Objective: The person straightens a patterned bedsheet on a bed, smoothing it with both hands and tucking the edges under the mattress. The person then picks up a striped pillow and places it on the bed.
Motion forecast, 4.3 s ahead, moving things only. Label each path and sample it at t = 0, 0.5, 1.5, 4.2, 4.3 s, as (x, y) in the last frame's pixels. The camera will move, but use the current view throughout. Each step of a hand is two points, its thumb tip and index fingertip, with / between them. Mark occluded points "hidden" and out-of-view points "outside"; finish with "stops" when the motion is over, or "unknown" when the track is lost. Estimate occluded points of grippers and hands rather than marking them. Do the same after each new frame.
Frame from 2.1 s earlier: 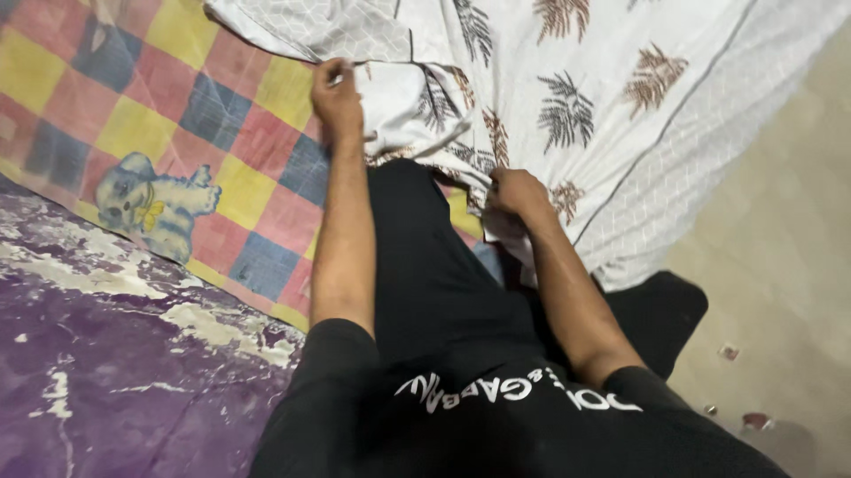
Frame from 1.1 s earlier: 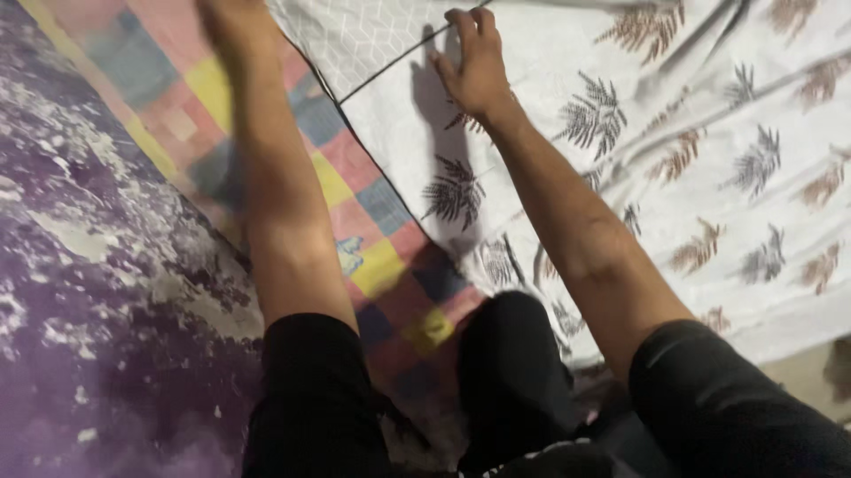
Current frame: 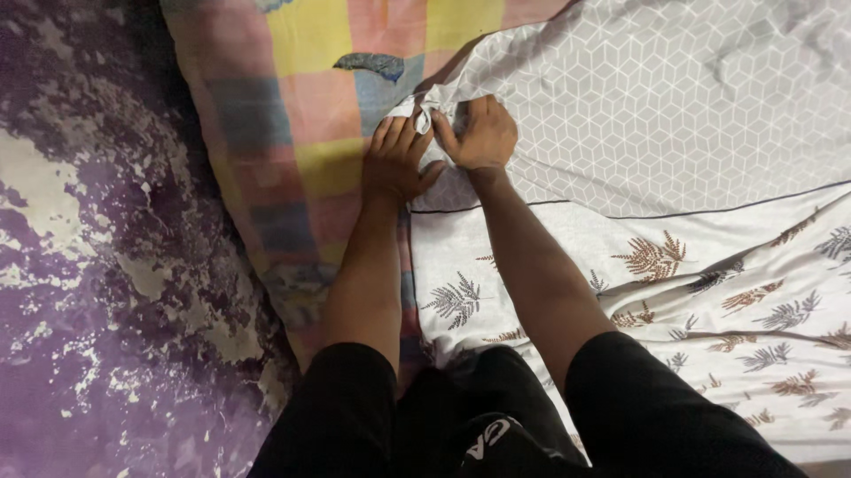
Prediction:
white leaf-patterned bedsheet: (652, 212) (628, 234) (562, 285) (493, 148) (520, 186)
left hand: (446, 165)/(430, 125) (430, 157)/(424, 128) (392, 155)/(397, 139) (337, 92)/(326, 51) (347, 105)/(330, 55)
right hand: (434, 113)/(466, 109) (434, 93)/(457, 106) (419, 100)/(453, 114) outside (354, 76)/(371, 37)

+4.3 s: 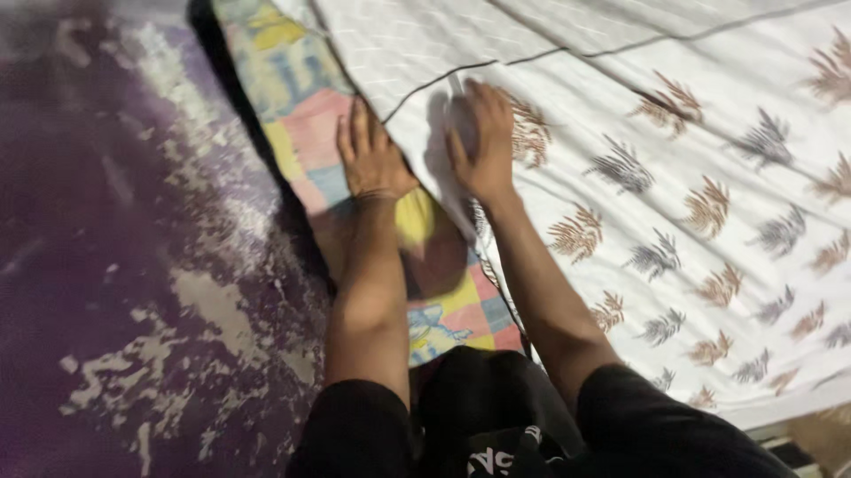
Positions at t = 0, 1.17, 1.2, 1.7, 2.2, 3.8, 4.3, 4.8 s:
white leaf-patterned bedsheet: (652, 186) (672, 249) (672, 249) (674, 246) (663, 278) hidden (688, 390) (691, 423)
left hand: (424, 154)/(398, 112) (492, 263)/(477, 229) (496, 273)/(487, 235) (499, 271)/(491, 242) (493, 273)/(483, 236) (556, 372)/(533, 357) unknown
right hand: (450, 128)/(464, 90) (463, 169)/(486, 125) (462, 171)/(485, 127) (461, 166)/(485, 123) (482, 192)/(493, 164) unknown

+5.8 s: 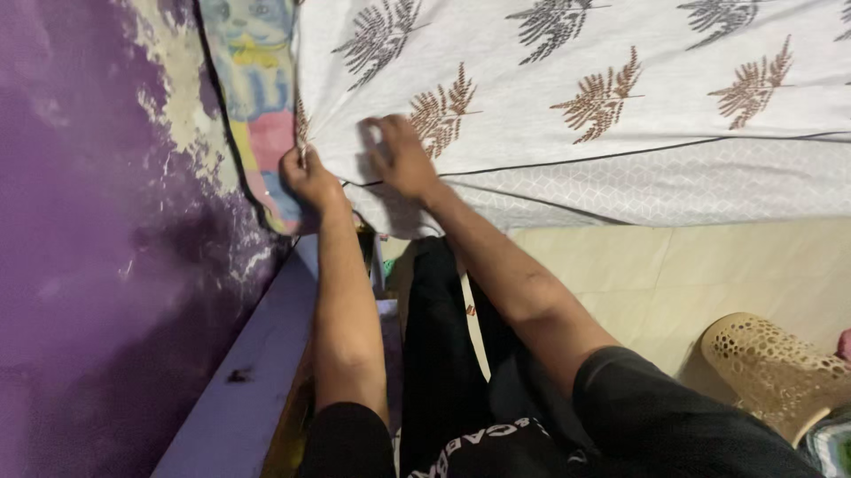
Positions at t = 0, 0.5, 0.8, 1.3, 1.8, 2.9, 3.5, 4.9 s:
white leaf-patterned bedsheet: (572, 100) (537, 113) (529, 121) (553, 127) (694, 106) stops
left hand: (307, 145)/(303, 146) (310, 177)/(314, 166) (283, 185)/(279, 176) (322, 218)/(293, 207) (503, 292)/(495, 262) outside outside outside
right hand: (367, 151)/(369, 117) (372, 149)/(376, 115) (326, 190)/(317, 142) (405, 190)/(406, 169) (518, 294)/(508, 268) outside outside outside

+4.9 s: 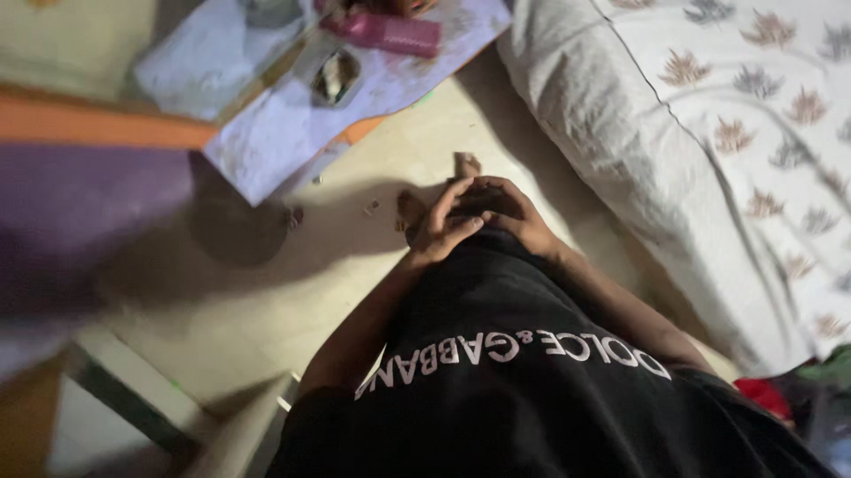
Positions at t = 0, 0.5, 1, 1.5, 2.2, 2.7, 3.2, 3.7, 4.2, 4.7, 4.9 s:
white leaf-patterned bedsheet: (705, 133) (705, 133) (705, 133) (705, 133) (705, 133) (793, 262) (756, 282) (734, 285) (741, 290) (751, 291) (736, 288)
left hand: (479, 221)/(471, 178) (599, 262)/(612, 223) (737, 346)/(754, 319) (809, 381)/(823, 367) (822, 381)/(837, 369) (758, 349)/(746, 340) (748, 338)/(733, 341) (720, 351)/(711, 346) (754, 337)/(737, 331) (769, 314)/(734, 302) (759, 315)/(731, 302)
right hand: (487, 216)/(479, 182) (610, 263)/(622, 229) (750, 350)/(763, 329) (817, 383)/(821, 371) (843, 406)/(837, 398) (791, 379)/(784, 377) (763, 366)/(762, 375) (727, 379)/(721, 380) (762, 360)/(741, 356) (803, 377)/(790, 351) (780, 356)/(768, 336)

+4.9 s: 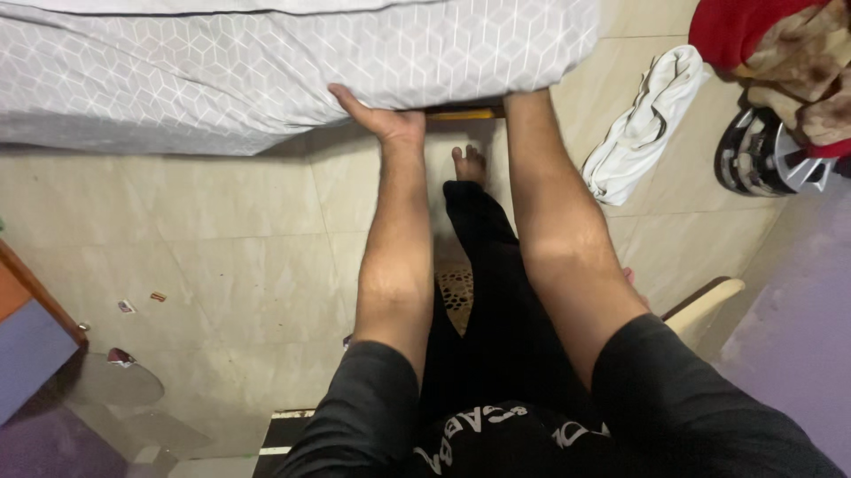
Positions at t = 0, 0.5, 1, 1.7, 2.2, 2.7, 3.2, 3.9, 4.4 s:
white leaf-patterned bedsheet: (293, 66) (278, 64) (286, 81) (224, 86) (213, 72) (129, 69) (129, 69) (141, 76) (101, 69)
left hand: (328, 91)/(354, 69) (351, 103)/(377, 119) (332, 114)/(334, 122) (218, 106)/(232, 120) (191, 126)/(206, 144) (158, 143)/(161, 140) (65, 107)/(127, 98) (27, 102)/(86, 93) (45, 103)/(28, 105)
right hand: (557, 25)/(522, 6) (571, 90)/(545, 87) (444, 107)/(422, 115) (271, 106)/(272, 121) (209, 130)/(232, 156) (246, 145)/(248, 161) (244, 117)/(277, 120) (299, 117)/(289, 90) outside

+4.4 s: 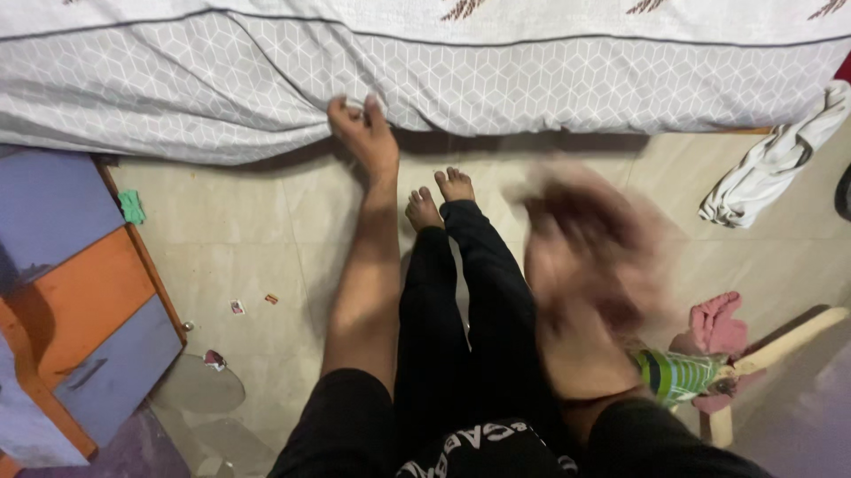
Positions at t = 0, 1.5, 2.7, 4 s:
white leaf-patterned bedsheet: (425, 69) (234, 90) (225, 76) (201, 66)
left hand: (370, 98)/(343, 99) (193, 111)/(198, 126) (152, 62)/(187, 56) (95, 114)/(120, 120)
right hand: (546, 217)/(502, 196) (251, 124)/(256, 140) (249, 64)/(255, 57) (238, 121)/(237, 130)

